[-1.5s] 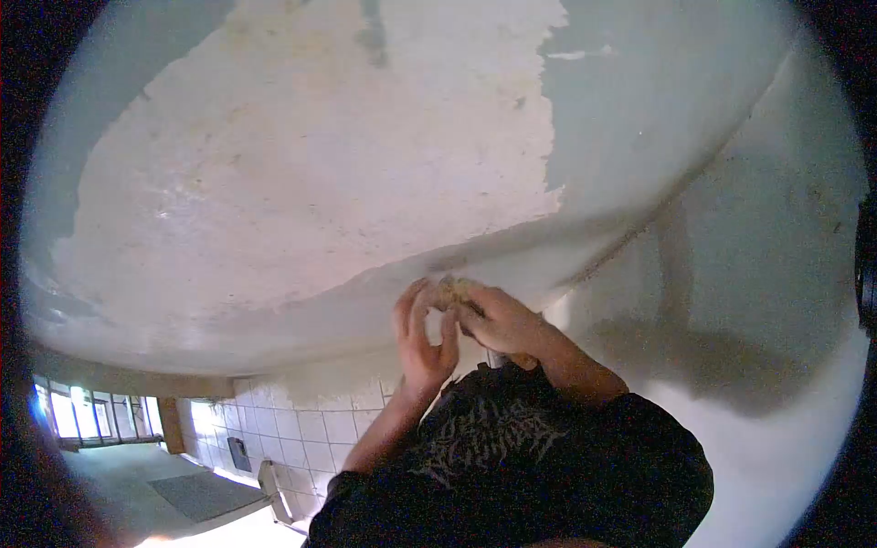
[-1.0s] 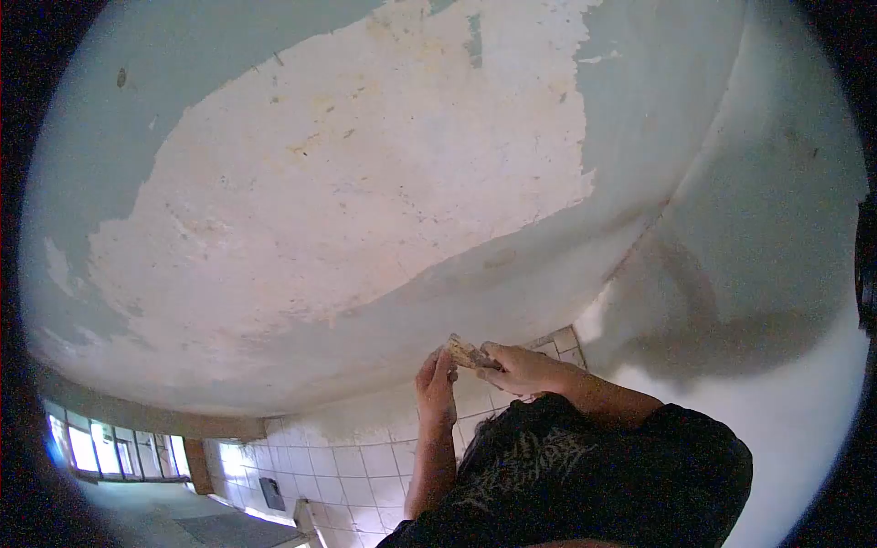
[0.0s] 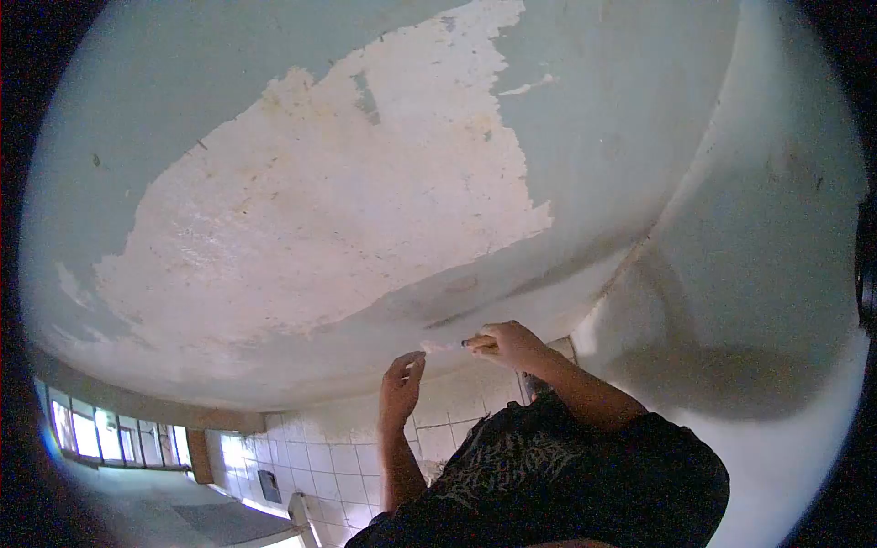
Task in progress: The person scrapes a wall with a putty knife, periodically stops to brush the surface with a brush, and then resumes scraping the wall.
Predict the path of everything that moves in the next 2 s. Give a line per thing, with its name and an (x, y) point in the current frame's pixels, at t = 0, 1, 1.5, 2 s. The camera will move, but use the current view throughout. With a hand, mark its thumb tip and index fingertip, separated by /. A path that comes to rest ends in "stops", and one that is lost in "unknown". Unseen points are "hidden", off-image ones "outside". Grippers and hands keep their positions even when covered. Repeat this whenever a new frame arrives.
putty knife with wooden handle: (462, 344) (563, 273) (552, 240) (557, 218)
left hand: (420, 361)/(419, 356) (553, 285)/(559, 259) (578, 286)/(545, 227) (594, 277)/(544, 211)
right hand: (480, 350)/(483, 341) (554, 276)/(542, 270) (545, 234)/(529, 237) (550, 212)/(534, 218)

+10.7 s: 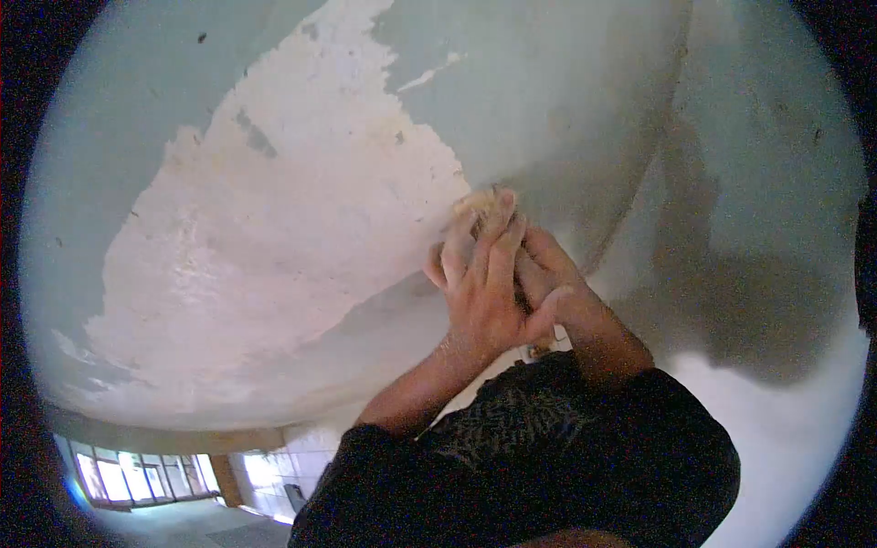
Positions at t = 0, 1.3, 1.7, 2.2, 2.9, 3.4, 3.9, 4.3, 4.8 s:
putty knife with wooden handle: (496, 233) (423, 346) (406, 375) (605, 166) (486, 274) (457, 301) (529, 210) (443, 307) (417, 210)
left hand: (564, 291)/(521, 224) (408, 351)/(402, 339) (371, 380)/(379, 374) (390, 383)/(392, 374) (395, 409)/(395, 401) (405, 407)/(405, 400) (417, 402)/(416, 393) (431, 394)/(429, 386) (430, 409)/(429, 401)
right hand: (501, 250)/(482, 220) (422, 367)/(430, 354) (426, 394)/(431, 381) (588, 208)/(591, 204) (519, 297)/(528, 297) (480, 327)/(480, 312) (530, 265)/(524, 254) (480, 328)/(479, 312) (462, 294)/(427, 243)

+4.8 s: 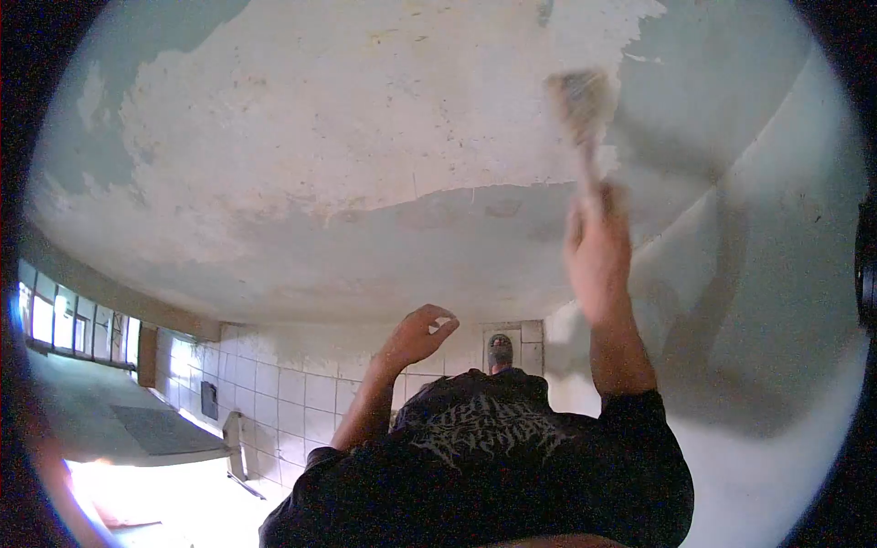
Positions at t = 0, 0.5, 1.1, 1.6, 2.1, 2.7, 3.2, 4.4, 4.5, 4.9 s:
putty knife with wooden handle: (586, 140) (585, 147) (511, 260) (483, 308) (471, 314) (528, 300) (617, 210) (627, 177) (632, 174) (617, 185)
left hand: (455, 324)/(451, 319) (431, 344)/(429, 340) (411, 354)/(411, 349) (407, 365)/(406, 359) (436, 354)/(433, 346) (517, 290)/(518, 284) (619, 216)/(631, 174) (639, 216)/(633, 159) (636, 217)/(630, 161) (626, 227)/(622, 170)
right hand: (578, 213)/(586, 162) (551, 224)/(555, 183) (499, 293)/(515, 261) (482, 325)/(486, 312) (476, 339)/(476, 333) (528, 326)/(527, 314) (617, 208)/(607, 198) (617, 168)/(602, 149) (631, 162)/(611, 148) (612, 180)/(597, 163)

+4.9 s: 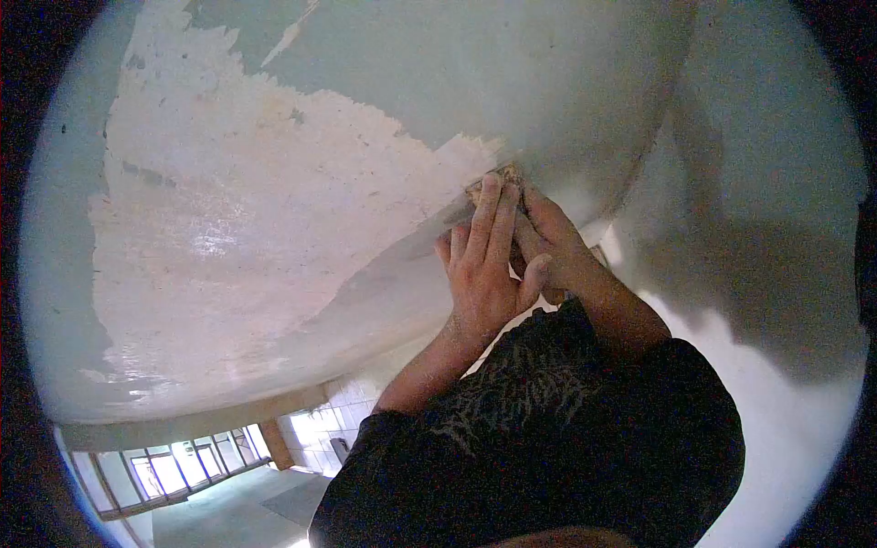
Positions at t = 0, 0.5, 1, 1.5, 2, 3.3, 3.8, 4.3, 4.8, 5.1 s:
putty knife with wooden handle: (513, 205) (511, 207) (517, 237) (528, 323) (515, 227) (497, 216) (491, 212) (527, 184) (505, 180) (505, 170)
left hand: (547, 251)/(505, 189) (546, 243)/(505, 178) (523, 271)/(506, 226) (489, 293)/(494, 281) (542, 281)/(509, 222) (549, 250)/(492, 190) (541, 244)/(484, 186) (575, 230)/(525, 168) (559, 219)/(510, 157) (563, 232)/(515, 157)
right hand: (499, 210)/(483, 181) (497, 197)/(476, 191) (510, 245)/(500, 225) (518, 310)/(503, 332) (515, 225)/(505, 216) (489, 200)/(479, 204) (482, 205)/(474, 200) (515, 172)/(502, 159) (508, 198)/(496, 175) (502, 176)/(484, 149)

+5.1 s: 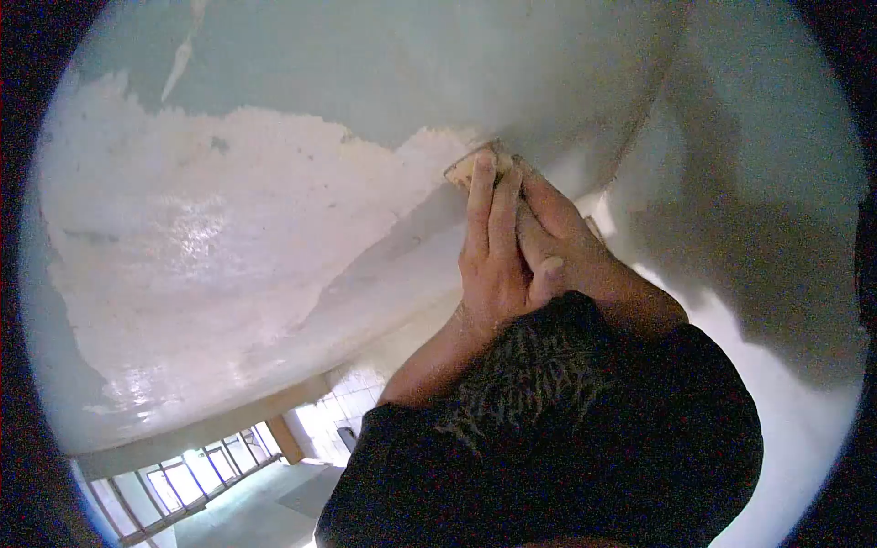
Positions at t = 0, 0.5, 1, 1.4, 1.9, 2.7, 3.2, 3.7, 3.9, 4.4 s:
putty knife with wooden handle: (496, 189) (505, 183) (519, 252) (524, 280) (551, 235) (536, 203) (542, 196) (533, 196) (533, 196) (523, 187)
left hand: (564, 263)/(507, 172) (560, 240)/(513, 165) (500, 256)/(478, 239) (491, 259)/(504, 241) (525, 238)/(512, 221) (569, 231)/(545, 174) (574, 223)/(555, 169) (556, 225)/(538, 174) (556, 226)/(541, 177) (544, 223)/(532, 166)
right hand: (493, 196)/(469, 160) (498, 187)/(483, 149) (511, 254)/(501, 233) (526, 323)/(523, 291) (554, 269)/(559, 212) (544, 214)/(522, 205) (555, 208)/(536, 187) (542, 203)/(527, 176) (535, 212)/(520, 187) (536, 205)/(515, 187)

